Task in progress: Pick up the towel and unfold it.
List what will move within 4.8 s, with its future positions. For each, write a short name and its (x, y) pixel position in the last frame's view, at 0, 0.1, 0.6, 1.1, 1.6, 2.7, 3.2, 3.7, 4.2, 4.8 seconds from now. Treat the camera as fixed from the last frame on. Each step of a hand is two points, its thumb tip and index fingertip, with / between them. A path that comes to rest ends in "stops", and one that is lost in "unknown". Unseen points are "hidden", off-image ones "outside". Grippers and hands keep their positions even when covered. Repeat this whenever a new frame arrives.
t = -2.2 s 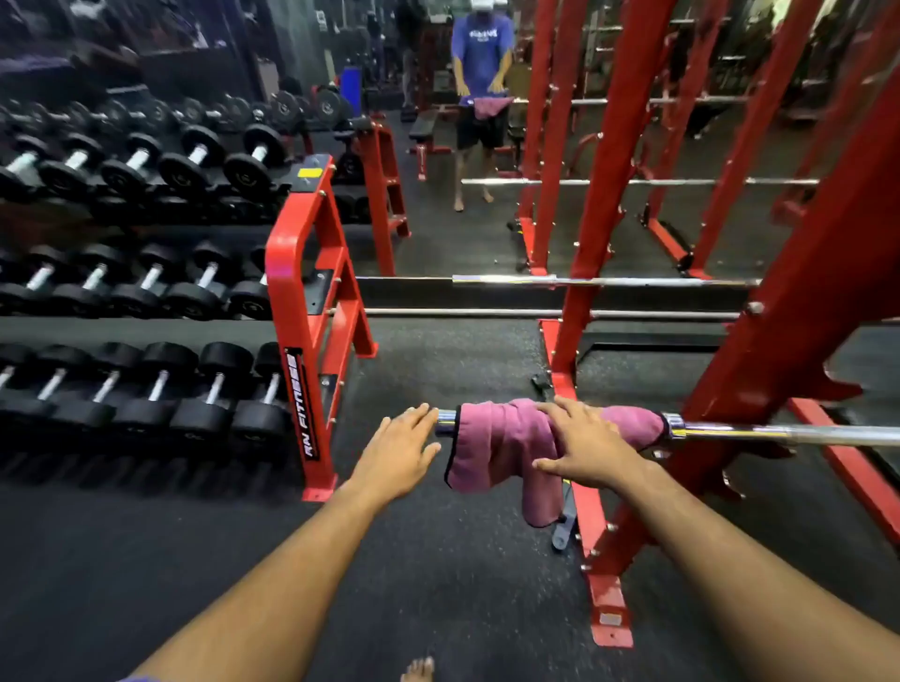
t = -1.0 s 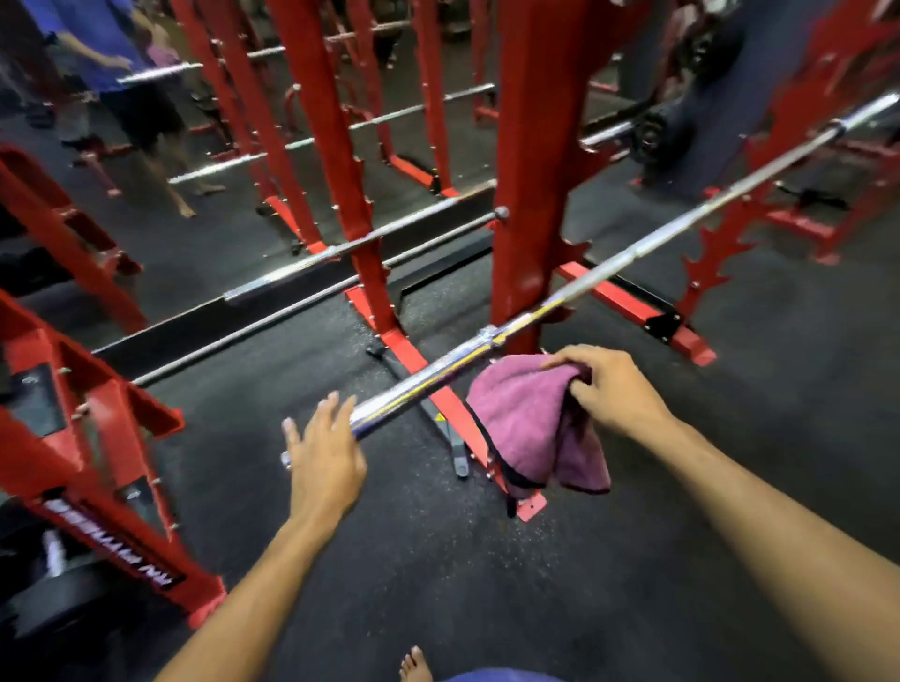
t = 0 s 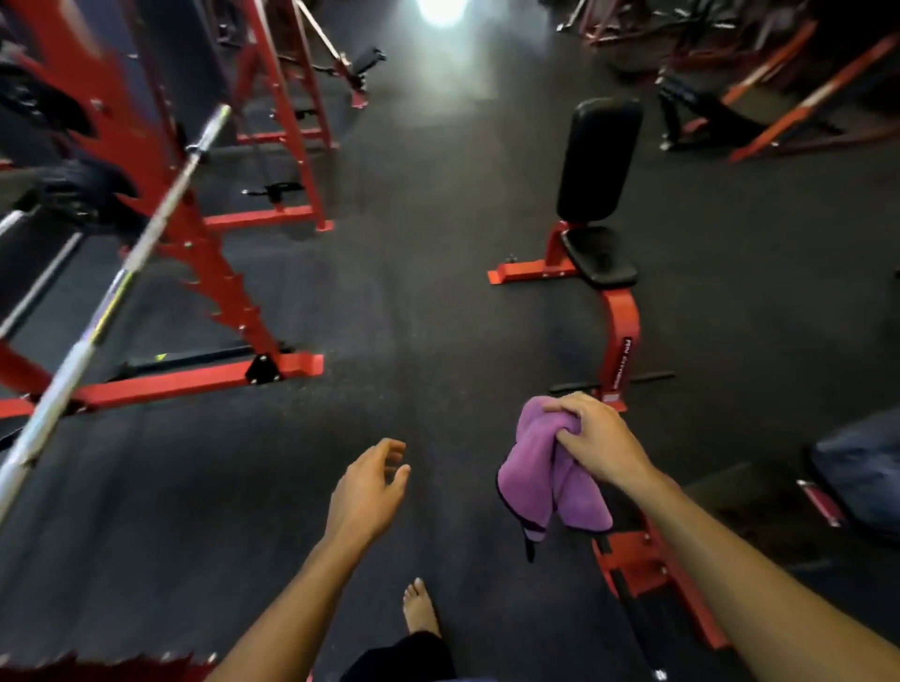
pink towel with black trim: (550, 470) (559, 445) (590, 351) (591, 254) (582, 177) (599, 125) (600, 135) (620, 148) (620, 151) (617, 142)
left hand: (406, 463)/(403, 446) (419, 426)/(419, 411) (483, 307)/(486, 301) (514, 231)/(516, 226) (543, 194)/(544, 193) (614, 118)/(614, 123) (605, 110)/(602, 121) (607, 149)/(614, 147) (617, 133)/(607, 140) (611, 126)/(603, 125)
right hand: (566, 438)/(541, 415) (578, 411)/(557, 386) (613, 332)/(605, 310) (603, 246)/(598, 227) (600, 179)/(591, 159) (604, 181)/(619, 160) (622, 139)/(623, 142) (636, 134)/(644, 124) (640, 150)/(644, 144) (645, 144)/(649, 138)

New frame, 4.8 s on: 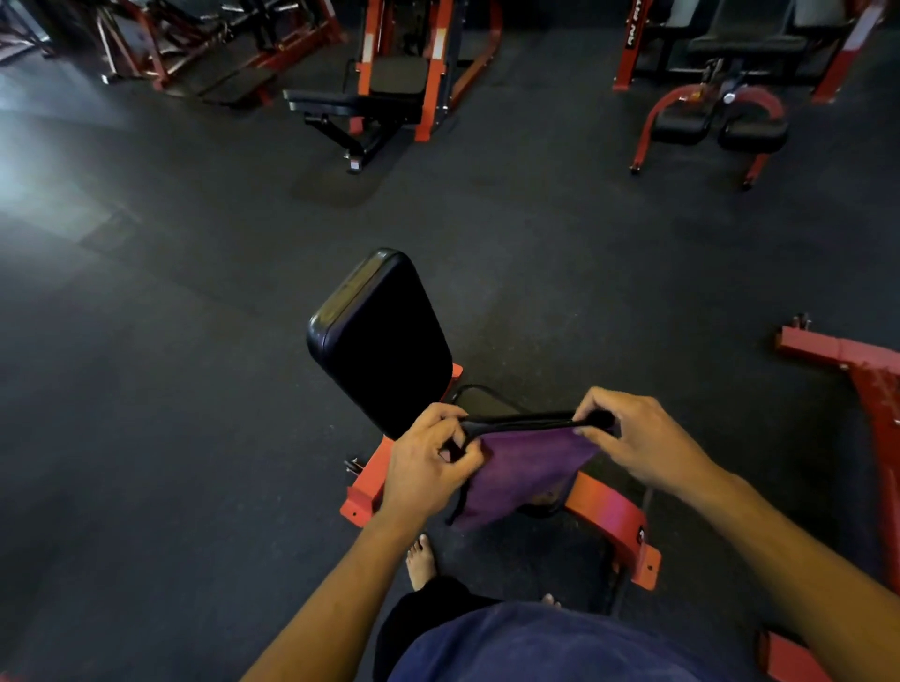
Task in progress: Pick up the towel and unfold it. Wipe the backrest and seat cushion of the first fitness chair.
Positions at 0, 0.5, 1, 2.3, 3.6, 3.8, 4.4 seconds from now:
pink towel with black trim: (517, 464) (514, 451) (514, 449) (484, 372) (518, 343) (488, 372) (350, 439)
left hand: (473, 440)/(455, 451) (437, 398)/(422, 369) (463, 449)/(481, 446) (461, 369)/(465, 371) (452, 298)/(456, 281) (428, 310)/(441, 287) (284, 391)/(304, 369)
right hand: (575, 432)/(579, 426) (556, 383)/(570, 337) (527, 375)/(519, 374) (567, 320)/(554, 310) (593, 302)/(590, 264) (561, 349)/(536, 339) (364, 399)/(373, 388)

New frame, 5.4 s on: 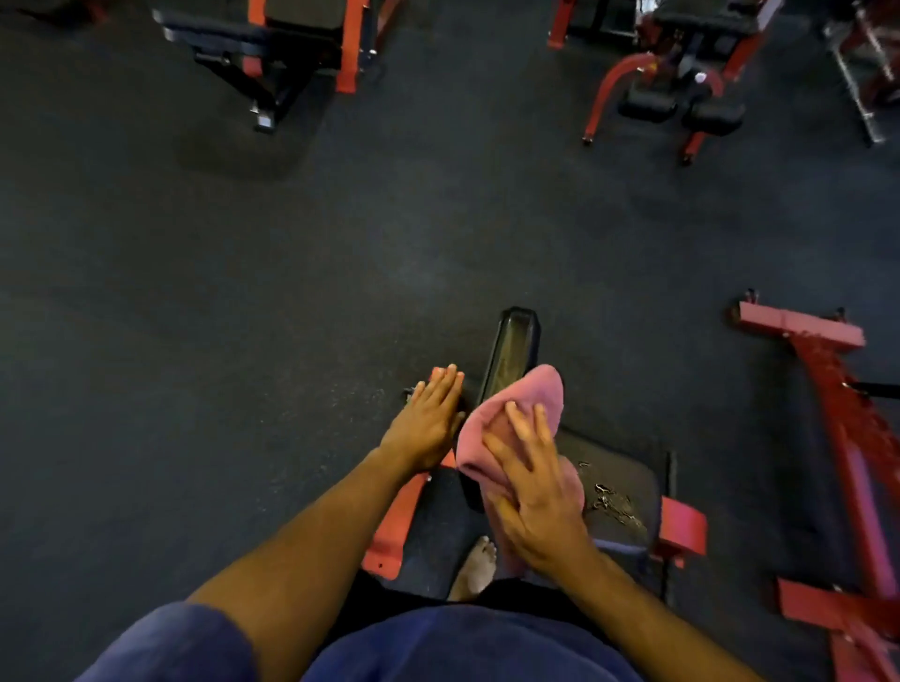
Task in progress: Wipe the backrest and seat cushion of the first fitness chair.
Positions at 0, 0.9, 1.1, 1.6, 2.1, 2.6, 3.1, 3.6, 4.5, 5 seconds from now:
pink towel with black trim: (515, 443) (515, 380) (525, 336) (521, 348) (511, 578) (453, 463) (447, 471) (451, 485) (482, 518) (478, 517)
left hand: (464, 416)/(454, 370) (478, 407)/(490, 375) (476, 396)/(489, 370) (477, 402)/(485, 376) (469, 403)/(509, 365) (496, 438)/(540, 466) (484, 435)/(525, 470) (487, 433)/(525, 467) (478, 431)/(516, 466) unknown
right hand: (487, 479)/(486, 422) (490, 363)/(489, 329) (502, 324)/(500, 308) (491, 336)/(495, 301) (549, 569)/(572, 552) (512, 482)/(524, 502) (491, 500)/(511, 522) (480, 495)/(502, 510) (496, 511)/(491, 505) (497, 513)/(496, 507)

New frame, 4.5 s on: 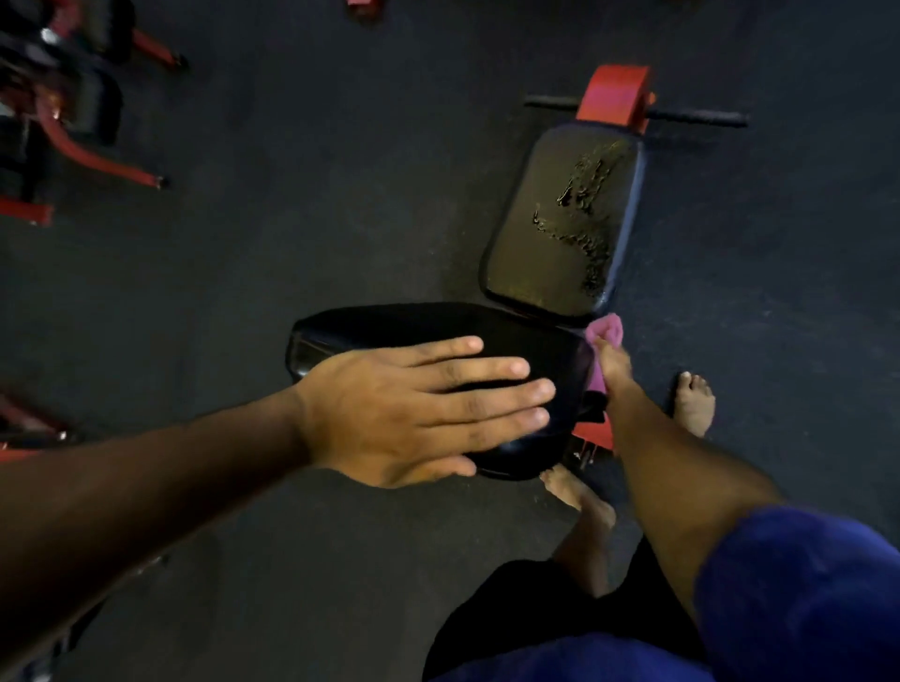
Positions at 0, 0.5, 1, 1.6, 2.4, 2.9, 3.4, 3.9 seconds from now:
pink towel with black trim: (599, 359) (597, 360) (600, 358) (575, 281) (357, 305) (347, 307) (369, 302) (411, 285)
right hand: (590, 342)/(583, 344) (592, 337)/(585, 335) (584, 324)/(576, 331) (515, 231)/(487, 187) (314, 347)/(302, 351) (300, 340)/(291, 340) (331, 341)/(318, 346) (381, 331)/(376, 335)

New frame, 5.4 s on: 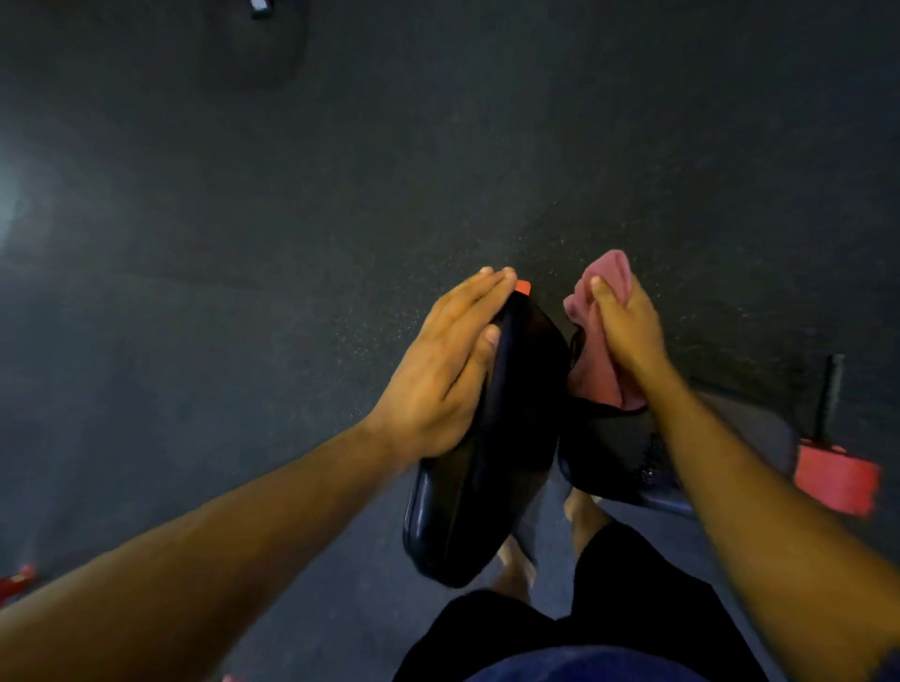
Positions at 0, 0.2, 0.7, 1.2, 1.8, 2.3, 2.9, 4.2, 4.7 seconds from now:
pink towel with black trim: (600, 335) (592, 483) (544, 351) (535, 392) (544, 422) (542, 577) (525, 536) (575, 373) (580, 375)
left hand: (483, 327)/(494, 280) (481, 342)/(484, 287) (468, 384)/(464, 315) (466, 378)/(469, 310) (468, 377)/(469, 312) (487, 493)/(544, 445) (483, 498)/(528, 476) (485, 494)/(534, 465) (476, 496)/(528, 461)
right hand: (599, 284)/(612, 281) (598, 458)/(607, 396) (542, 309)/(555, 273) (521, 353)/(538, 312) (515, 398)/(533, 360) (566, 533)/(575, 510) (544, 500)/(547, 486) (576, 340)/(573, 325) (568, 341)/(567, 331)

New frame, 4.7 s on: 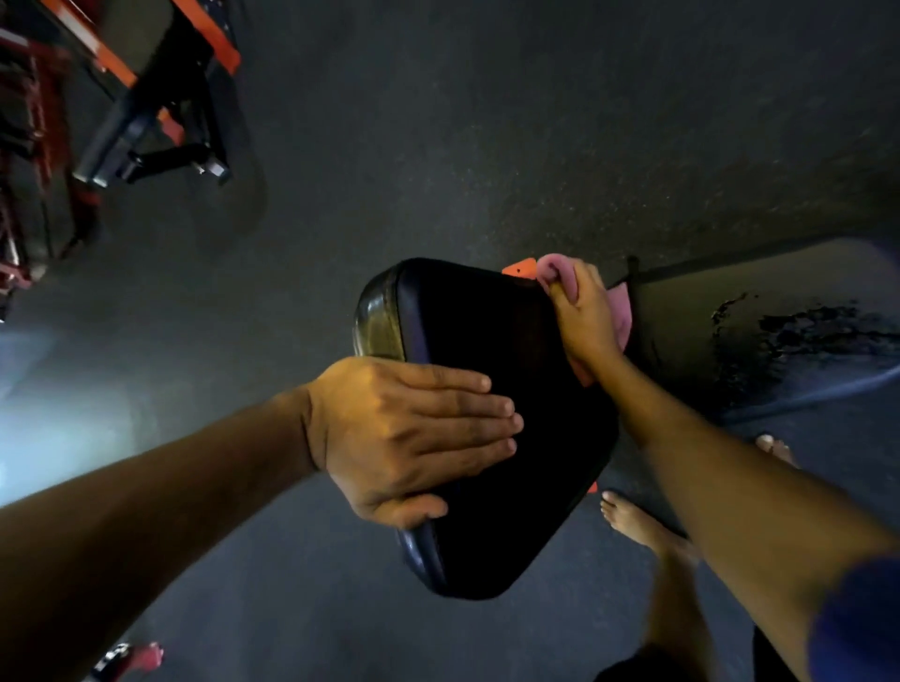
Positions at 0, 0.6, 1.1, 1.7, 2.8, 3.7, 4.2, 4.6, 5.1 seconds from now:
pink towel with black trim: (581, 312) (606, 361) (643, 443) outside outside outside (808, 236) (824, 233) (745, 246)
left hand: (453, 484)/(509, 423) (459, 477)/(512, 414) (466, 472)/(509, 408) (790, 362)/(781, 292) (773, 333)/(768, 282) (774, 332)/(769, 283) (774, 333)/(771, 280) (775, 334)/(769, 282) (773, 330)/(759, 280)
right hand: (547, 286)/(545, 277) (569, 339)/(565, 328) (612, 399)/(611, 384) outside outside outside (748, 239)/(733, 237) (779, 243)/(752, 236) (708, 259)/(691, 253)

